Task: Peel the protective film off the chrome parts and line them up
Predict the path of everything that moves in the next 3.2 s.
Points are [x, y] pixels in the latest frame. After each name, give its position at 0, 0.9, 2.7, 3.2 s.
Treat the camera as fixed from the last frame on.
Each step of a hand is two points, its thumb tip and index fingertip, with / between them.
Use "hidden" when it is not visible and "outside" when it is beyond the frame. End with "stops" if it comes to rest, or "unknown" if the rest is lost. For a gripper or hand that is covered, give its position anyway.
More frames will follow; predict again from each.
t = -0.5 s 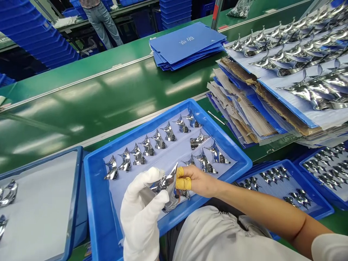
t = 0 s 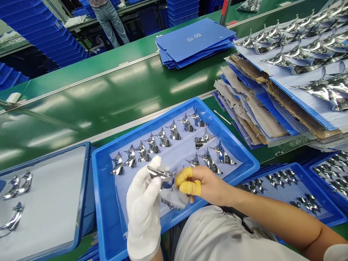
curved chrome part: [170, 187] [160, 193] [124, 205] [124, 205]
curved chrome part: hidden hidden [160, 175] [159, 183]
right hand: [178, 187]/[177, 190] [166, 187]/[168, 189] [167, 187]/[168, 188] [173, 194]/[174, 206]

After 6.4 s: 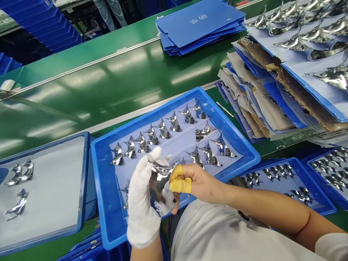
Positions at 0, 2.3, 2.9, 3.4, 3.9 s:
curved chrome part: [162, 185] [159, 185] [139, 194] [138, 188] [138, 188]
left hand: [145, 168]/[148, 153] [147, 161]/[154, 159] [141, 175]/[138, 179] [165, 171]/[164, 168] [149, 168]/[151, 159]
right hand: [168, 190]/[174, 190] [164, 174]/[169, 178] [172, 167]/[171, 169] [175, 166]/[173, 167] [165, 176]/[173, 183]

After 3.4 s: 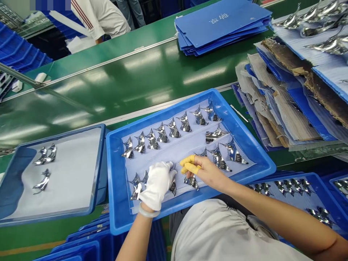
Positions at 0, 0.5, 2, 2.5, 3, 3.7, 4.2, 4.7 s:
curved chrome part: [172, 182] [174, 178] [177, 185] [177, 179] [180, 182] [178, 177] [181, 182] [179, 175]
left hand: [172, 170]/[171, 167] [159, 165]/[162, 156] unknown
right hand: [184, 166]/[181, 167] [176, 174]/[182, 182] [178, 170]/[183, 180] [177, 184]/[184, 185] [179, 188]/[185, 190] [186, 184]/[186, 186] [185, 174]/[189, 180] [183, 169]/[186, 174]

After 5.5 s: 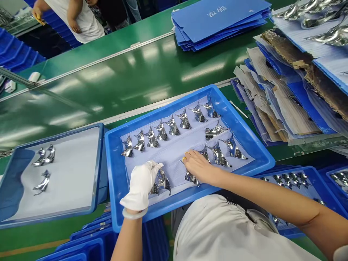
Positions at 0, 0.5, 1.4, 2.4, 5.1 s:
curved chrome part: [191, 176] [182, 173] [176, 173] stops
left hand: [161, 164]/[158, 168] [177, 163]/[178, 149] [163, 161]/[159, 154] [181, 169]/[169, 143] [167, 157]/[169, 148]
right hand: [191, 163]/[188, 165] [185, 165]/[177, 162] [185, 173]/[185, 180] [186, 172]/[193, 177] [180, 169]/[186, 174]

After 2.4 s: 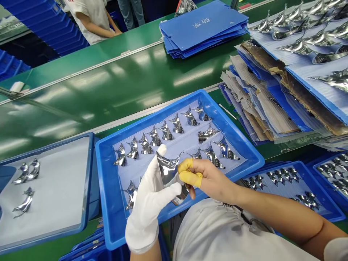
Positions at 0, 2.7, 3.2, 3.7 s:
curved chrome part: [172, 176] [170, 178] [167, 184] [169, 183]
left hand: [173, 175]/[161, 149] [158, 164]/[161, 154] [157, 159]/[168, 154] [153, 165]/[155, 153]
right hand: [178, 178]/[186, 182] [171, 175]/[178, 180] [167, 193]/[175, 189] [175, 181]/[181, 184]

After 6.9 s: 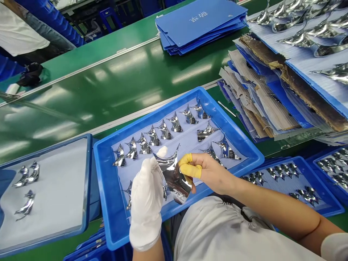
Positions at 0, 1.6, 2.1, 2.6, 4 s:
curved chrome part: [174, 176] [169, 178] [169, 185] [172, 183] [181, 166]
left hand: [154, 171]/[159, 160] [154, 162]/[157, 150] [157, 159]/[169, 153] [155, 163]/[158, 152] [132, 162]/[140, 161]
right hand: [177, 169]/[184, 175] [173, 170]/[178, 177] [168, 191]/[176, 189] [176, 180]/[183, 182] [187, 170]/[187, 173]

